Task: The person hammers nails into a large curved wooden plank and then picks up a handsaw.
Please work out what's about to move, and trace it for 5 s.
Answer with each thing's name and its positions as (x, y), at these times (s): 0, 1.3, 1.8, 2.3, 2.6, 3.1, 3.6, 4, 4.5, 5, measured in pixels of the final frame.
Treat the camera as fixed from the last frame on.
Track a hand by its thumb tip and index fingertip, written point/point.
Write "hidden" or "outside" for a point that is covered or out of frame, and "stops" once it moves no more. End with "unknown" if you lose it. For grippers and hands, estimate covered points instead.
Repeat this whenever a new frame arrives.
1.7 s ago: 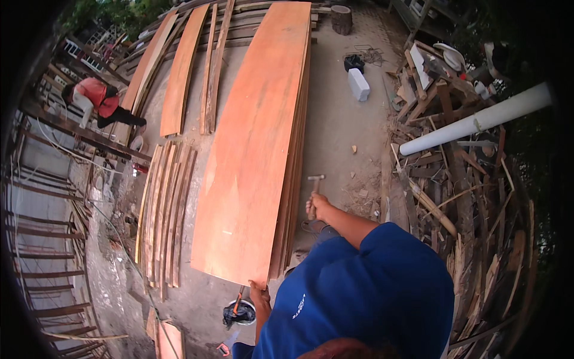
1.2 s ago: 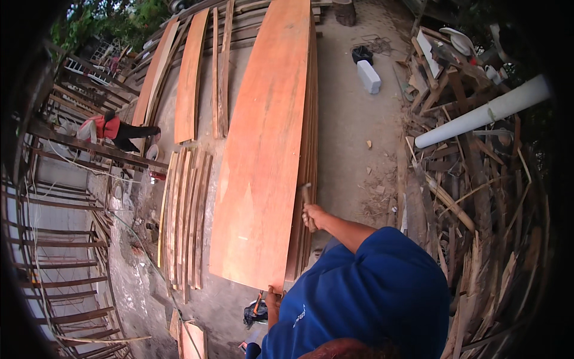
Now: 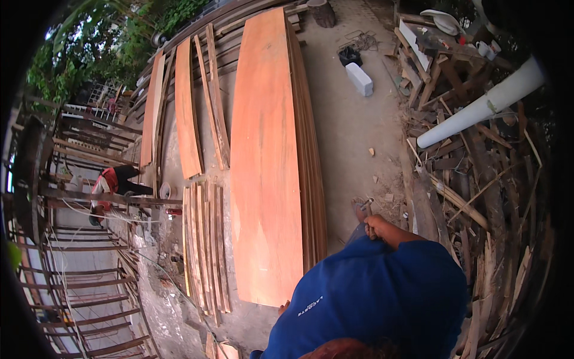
wooden-handled claw hammer: (362, 215) hidden (364, 81) (307, 38) (289, 35) (292, 33) (292, 35) (292, 40) (353, 66) (374, 99)
left hand: (291, 296)/(292, 301) (292, 80)/(280, 76) (288, 58)/(278, 54) (289, 58)/(278, 55) (291, 58)/(279, 55) (291, 57)/(279, 55) (291, 57)/(279, 54) (289, 56)/(278, 53) (274, 57)/(272, 59) (285, 138)/(276, 135)
right hand: (364, 218)/(364, 221) (400, 151)/(402, 154) (367, 85)/(370, 86) (314, 38)/(318, 41) (295, 33)/(301, 36) (296, 32)/(303, 36) (296, 34)/(303, 37) (297, 37)/(305, 43) (357, 64)/(367, 73) (377, 102)/(385, 114)

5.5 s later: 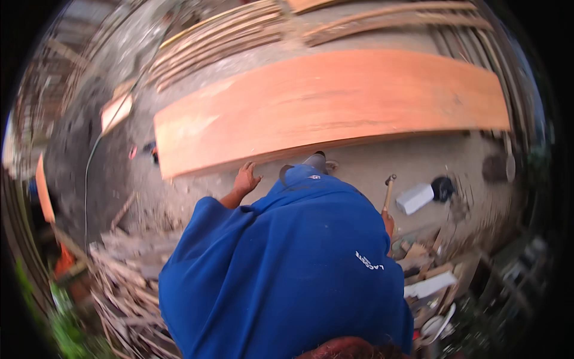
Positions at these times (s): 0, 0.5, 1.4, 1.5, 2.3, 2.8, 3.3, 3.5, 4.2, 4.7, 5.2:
wooden-handled claw hammer: (387, 195) (363, 217) (284, 258) (276, 255) (276, 244) (273, 240) (270, 235) (268, 232) (263, 206) (256, 176) (250, 175)
left hand: (262, 178)/(255, 164) (207, 204)/(193, 197) (181, 184)/(173, 168) (180, 184)/(172, 166) (177, 180)/(165, 163) (180, 181)/(173, 167) (180, 182)/(175, 171) (178, 182)/(173, 171) (180, 186)/(175, 174) (178, 190)/(173, 177) (175, 193)/(173, 182)
right hand: (383, 208)/(379, 218) (364, 214)/(363, 223) (276, 265)/(275, 272) (270, 263)/(266, 270) (268, 252)/(267, 257) (265, 254)/(264, 259) (267, 247)/(269, 255) (261, 240)/(265, 248) (253, 201)/(253, 204) (247, 167)/(251, 171) (241, 167)/(243, 168)

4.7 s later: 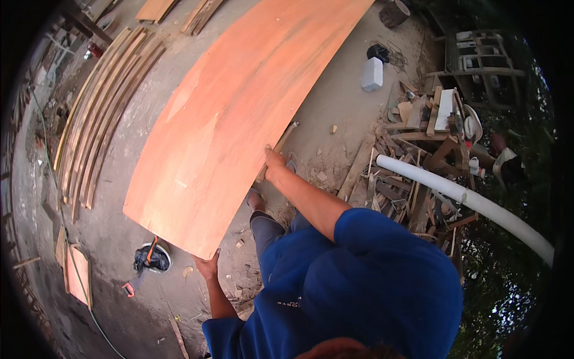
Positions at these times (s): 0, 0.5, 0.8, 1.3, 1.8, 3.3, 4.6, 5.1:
wooden-handled claw hammer: (281, 144) (283, 142) (286, 145) (286, 151) (290, 156) (269, 140) (350, 78) (358, 53)
left hand: (218, 248)/(197, 244) (216, 257)/(200, 250) (217, 257)/(199, 249) (220, 254)/(204, 250) (220, 251)/(209, 253) (200, 244)/(191, 249) (304, 85)/(293, 62) (303, 86)/(291, 63)
right hand: (266, 144)/(269, 149) (268, 144)/(267, 147) (274, 144)/(272, 147) (277, 138)/(274, 144) (276, 137)/(277, 146) (245, 147)/(252, 155) (346, 77)/(338, 81) (351, 48)/(344, 52)

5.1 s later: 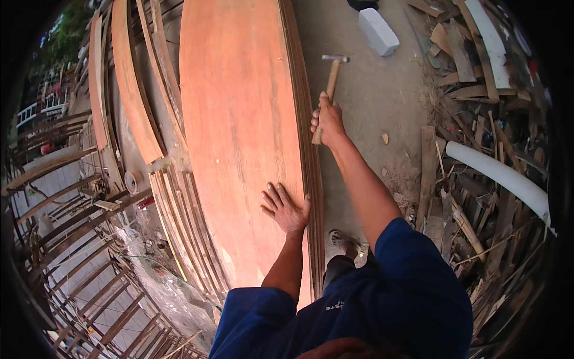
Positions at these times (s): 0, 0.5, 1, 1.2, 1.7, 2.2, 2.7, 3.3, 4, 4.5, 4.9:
wooden-handled claw hammer: (330, 90) (314, 85) (357, 80) (321, 83) (377, 80) (381, 81) (327, 156) (314, 116) (338, 188) (350, 238) (365, 259)
right hand: (317, 94)/(315, 107) (309, 92)/(313, 104) (341, 77)/(334, 88) (313, 89)/(317, 102) (356, 74)/(348, 84) (371, 78)/(360, 87) (324, 170)/(327, 177) (308, 125)/(311, 134) (354, 212)/(362, 208) (366, 250)/(374, 246) (375, 266)/(381, 265)

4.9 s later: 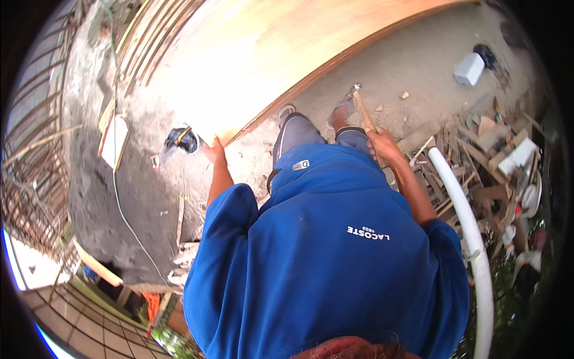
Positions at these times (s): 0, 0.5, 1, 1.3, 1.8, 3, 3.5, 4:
wooden-handled claw hammer: (365, 115) (288, 126) (291, 130) (295, 116) (270, 97) (267, 98) (288, 111) (289, 105)
left hand: (216, 134)/(207, 140) (207, 127)/(215, 131) (203, 130)/(207, 132) (194, 131)/(206, 130) (179, 140)/(192, 139) (184, 132)/(196, 130) (190, 134)/(198, 132) (199, 140)/(207, 137)
right hand: (368, 129)/(369, 136) (290, 136)/(292, 146) (286, 137)/(286, 147) (282, 121)/(283, 130) (249, 101)/(257, 105) (252, 104)/(252, 106) (267, 116)/(272, 117) (268, 104)/(270, 109)

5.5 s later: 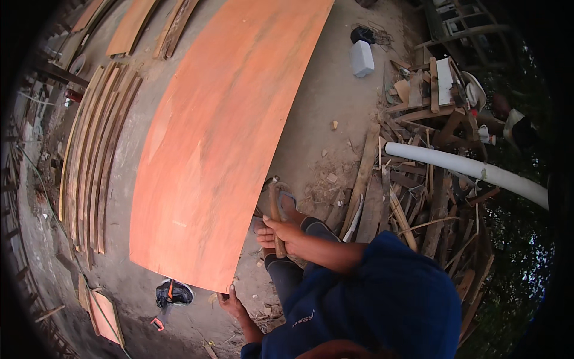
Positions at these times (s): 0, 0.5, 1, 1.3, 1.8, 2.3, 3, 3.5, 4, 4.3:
wooden-handled claw hammer: (274, 209) (273, 170) (276, 168) (276, 173) (277, 168) (253, 182) (322, 114) (345, 15) (334, 22) (337, 20)
left hand: (231, 286)/(224, 283) (230, 287)/(222, 283) (231, 285)/(219, 282) (232, 286)/(214, 286) (230, 281)/(213, 285) (297, 74)/(281, 54) (298, 67)/(287, 47) (302, 68)/(290, 51) (303, 66)/(292, 49) unknown
right hand: (263, 217)/(263, 223) (256, 182)/(263, 181) (256, 183)/(264, 180) (259, 183)/(265, 181) (259, 184)/(268, 183) (233, 201)/(244, 198) (318, 126)/(319, 131) (351, 23)/(349, 29) (340, 34)/(345, 40) (343, 28)/(345, 35)

